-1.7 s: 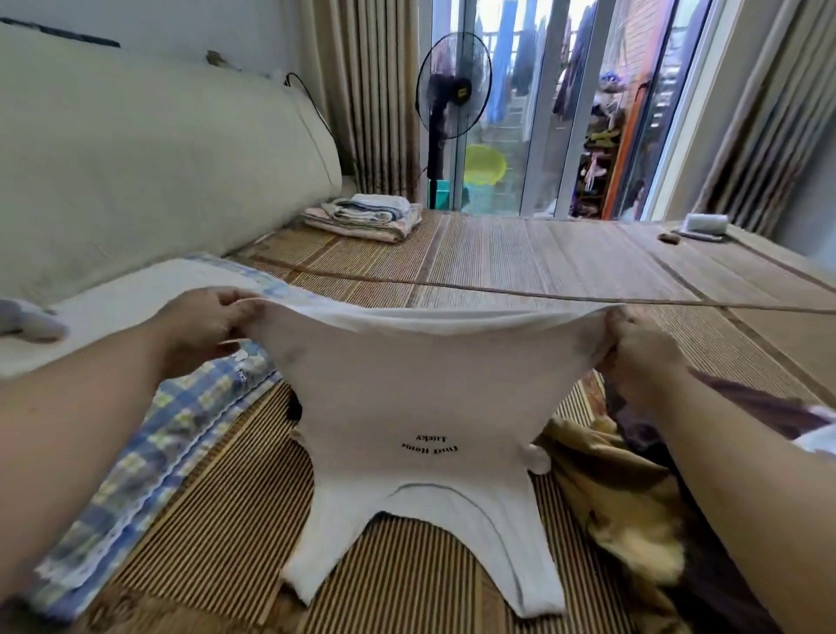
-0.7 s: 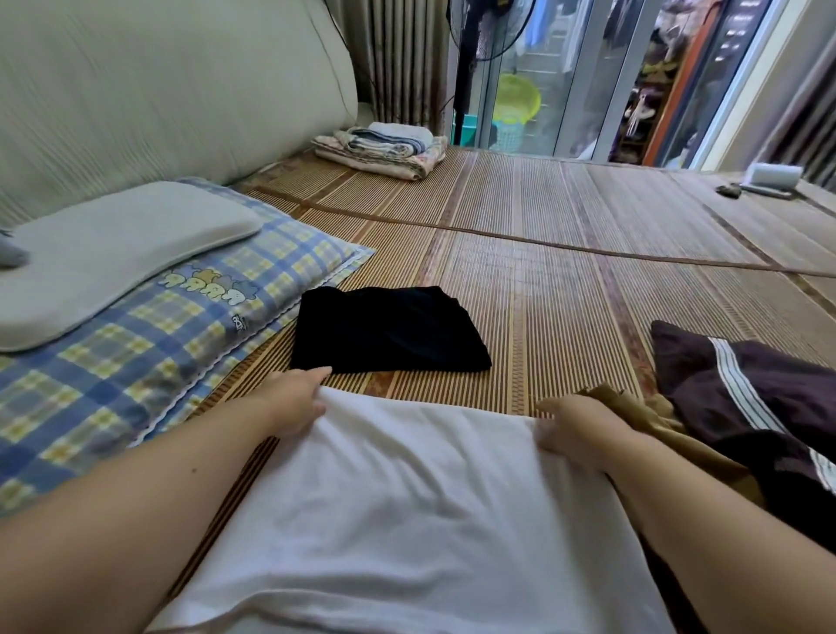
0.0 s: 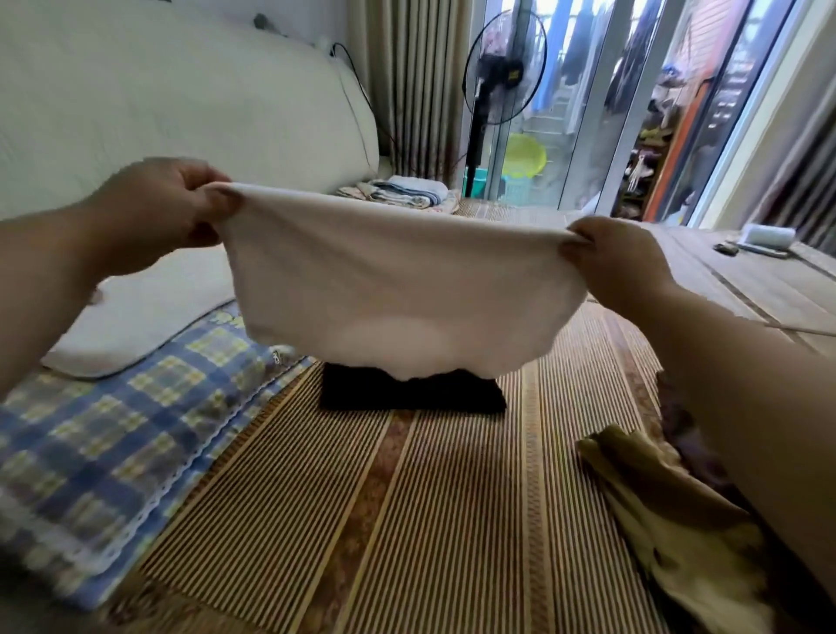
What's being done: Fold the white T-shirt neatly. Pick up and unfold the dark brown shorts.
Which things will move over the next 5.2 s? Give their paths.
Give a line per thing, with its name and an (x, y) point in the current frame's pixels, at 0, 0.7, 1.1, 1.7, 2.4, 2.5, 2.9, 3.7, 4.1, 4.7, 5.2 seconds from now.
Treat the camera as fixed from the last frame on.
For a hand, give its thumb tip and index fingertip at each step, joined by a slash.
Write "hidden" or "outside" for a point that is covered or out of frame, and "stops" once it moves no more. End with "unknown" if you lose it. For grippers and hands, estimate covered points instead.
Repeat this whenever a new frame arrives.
white sleeveless T-shirt: (405, 281) (403, 486) (407, 482) (464, 549) (463, 522) (460, 521) (454, 517) (427, 349) (407, 368) (399, 368) (399, 368)
left hand: (235, 193)/(243, 204) (336, 619)/(348, 599) outside/(369, 548) (333, 583)/(360, 577) (395, 426)/(418, 436) (410, 414)/(429, 403) (392, 446)/(373, 459) (365, 340)/(363, 292) (382, 353)/(370, 324) (499, 440)/(490, 392) outside
right hand: (565, 237)/(561, 243) (501, 521)/(479, 476) (334, 601)/(335, 626) outside (587, 481)/(568, 487) (574, 477)/(566, 489) (531, 510)/(551, 512) (484, 343)/(482, 289) (437, 351)/(440, 330) (499, 418)/(517, 366) outside

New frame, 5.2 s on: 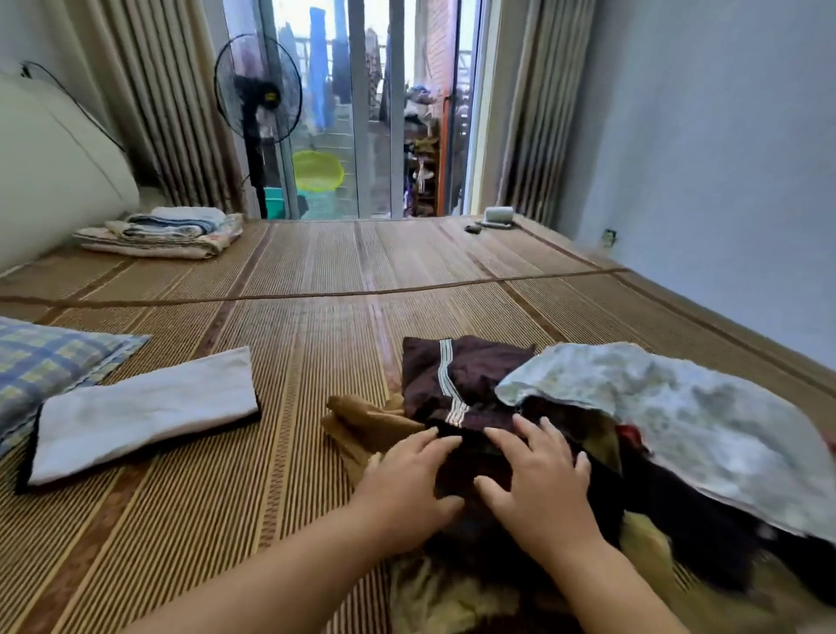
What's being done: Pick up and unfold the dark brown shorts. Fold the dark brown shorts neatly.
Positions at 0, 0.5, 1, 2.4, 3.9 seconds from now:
dark brown shorts with white stripes: (464, 418) (487, 458) (463, 408) (185, 375) (182, 390)
left hand: (464, 492)/(460, 422) (448, 445)/(467, 417) (329, 288)/(337, 282) outside/(65, 49) outside
right hand: (473, 469)/(483, 416) (560, 456)/(546, 434) (572, 387)/(568, 392) outside/(42, 32) (241, 405)/(245, 360)

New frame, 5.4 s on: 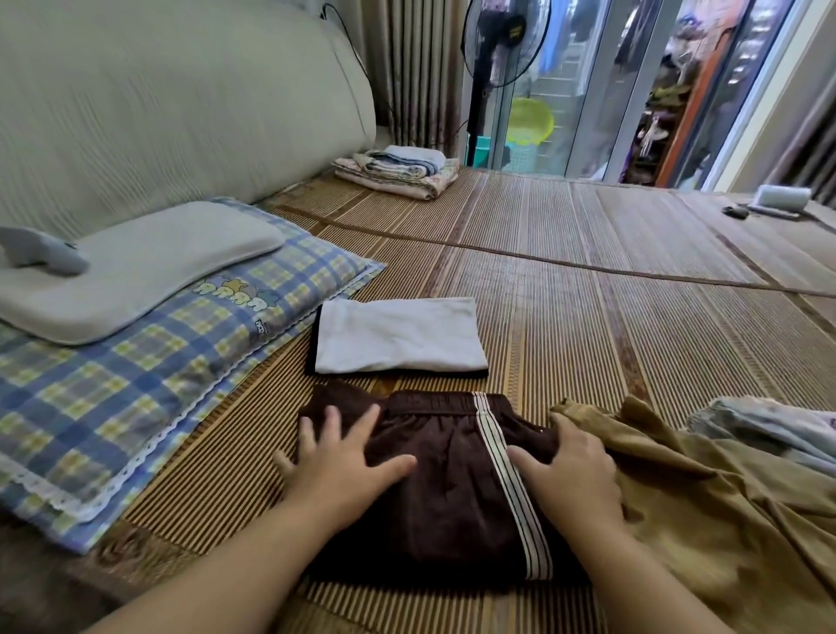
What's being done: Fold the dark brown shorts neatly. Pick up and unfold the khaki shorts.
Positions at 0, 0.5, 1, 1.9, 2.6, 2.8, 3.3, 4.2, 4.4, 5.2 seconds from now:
dark brown shorts with white stripes: (438, 484) (434, 478) (409, 326) (389, 330) stops
khaki shorts: (718, 510) (718, 510) (718, 510) (718, 510) (718, 510) (718, 510) (743, 548) (584, 355) (561, 374) (495, 365)
left hand: (412, 454)/(374, 403) (371, 489)/(366, 407) (348, 336)/(356, 272) (421, 346)/(402, 308) outside/(784, 560) outside outside outside (314, 45)/outside (117, 87)/(115, 85)
right hand: (505, 441)/(552, 412) (496, 491)/(525, 416) (480, 323)/(478, 267) (443, 332)/(470, 292) (811, 612)/outside outside/(831, 537) outside unknown

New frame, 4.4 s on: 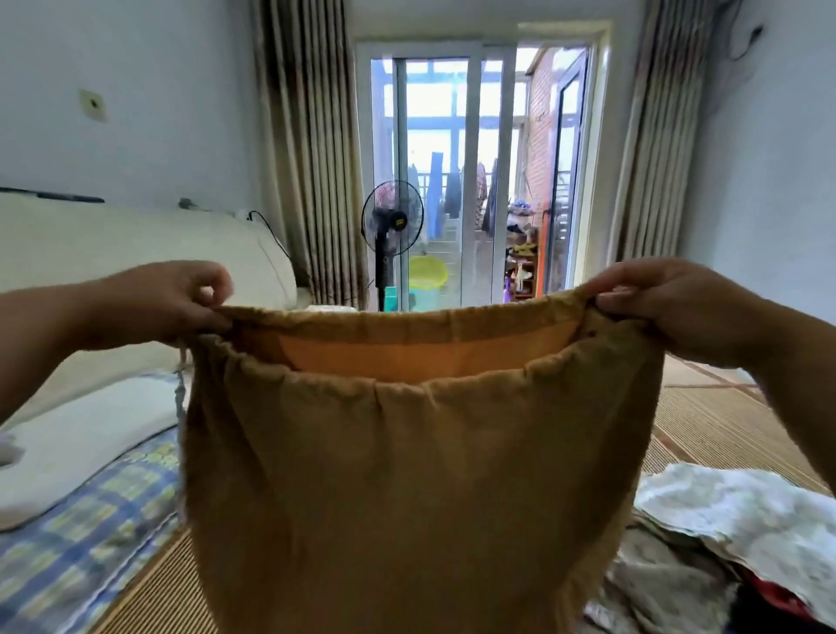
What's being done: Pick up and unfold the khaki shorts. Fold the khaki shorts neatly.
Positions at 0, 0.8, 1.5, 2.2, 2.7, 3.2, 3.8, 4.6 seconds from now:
khaki shorts: (418, 471) (362, 473) (410, 512) (464, 456) (404, 463) (420, 417) outside (398, 616)
left hand: (239, 326)/(222, 312) (172, 377)/(155, 364) (411, 285)/(438, 326) (424, 423)/(385, 340) (356, 328)/(345, 320) (370, 416)/(374, 393) outside (390, 592)/(373, 531)
right hand: (589, 305)/(571, 306) (560, 338)/(572, 324) (390, 330)/(420, 306) (458, 308)/(447, 279) (503, 305)/(498, 307) (485, 375)/(477, 363) outside (403, 586)/(412, 525)

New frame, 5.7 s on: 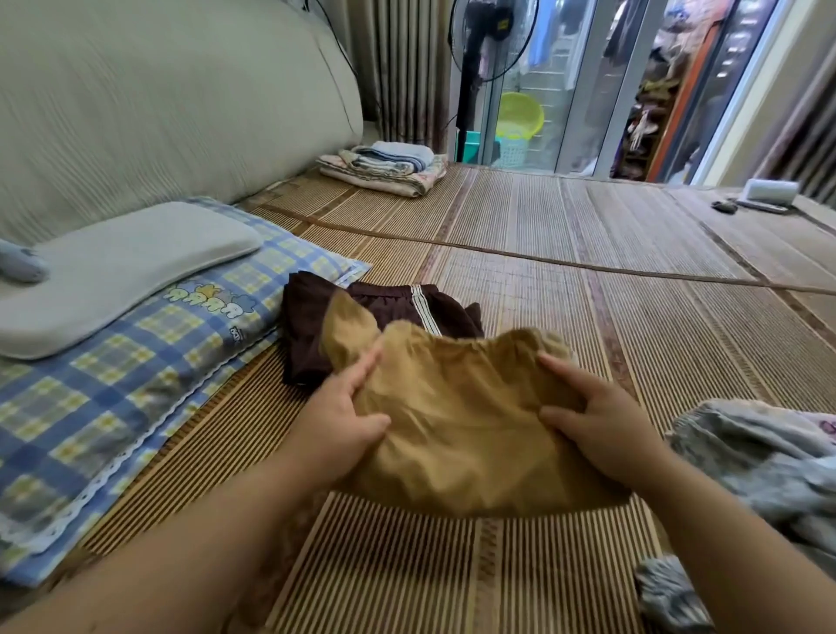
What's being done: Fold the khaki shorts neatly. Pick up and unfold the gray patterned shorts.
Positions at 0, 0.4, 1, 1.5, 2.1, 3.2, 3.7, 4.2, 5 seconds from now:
khaki shorts: (464, 418) (387, 306) (380, 304) (422, 346) stops
gray patterned shorts: (758, 477) (758, 477) (758, 477) (758, 477) (780, 540) (647, 416) (583, 400) (538, 349) (655, 325)
left hand: (392, 424)/(387, 342) (349, 309)/(322, 260) (427, 357)/(411, 311) outside/(762, 525) (784, 619)/(769, 558) (701, 393)/outside outside outside unknown
right hand: (538, 409)/(531, 342) (438, 301)/(443, 264) (420, 340)/(442, 301) (751, 577)/(753, 494) outside outside unknown

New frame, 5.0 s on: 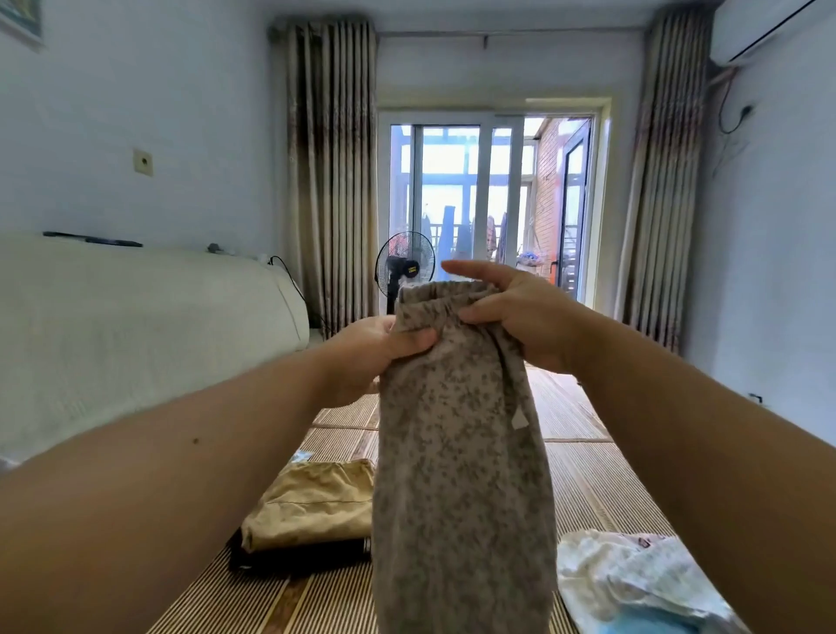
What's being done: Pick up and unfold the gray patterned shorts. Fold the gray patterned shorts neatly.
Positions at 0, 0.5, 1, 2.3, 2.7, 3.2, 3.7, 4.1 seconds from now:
gray patterned shorts: (464, 471) (452, 494) (463, 442) outside outside outside outside (336, 525)
left hand: (447, 338)/(437, 334) (430, 357)/(425, 364) (431, 379)/(434, 379) outside (404, 624)/outside outside/(376, 591) (377, 583)/(377, 530) (302, 478)/(301, 455)
right hand: (456, 314)/(434, 274) (495, 361)/(490, 355) (500, 393)/(497, 384) outside (520, 610)/(518, 614) outside/(495, 602) (433, 570)/(431, 527) (360, 478)/(362, 450)

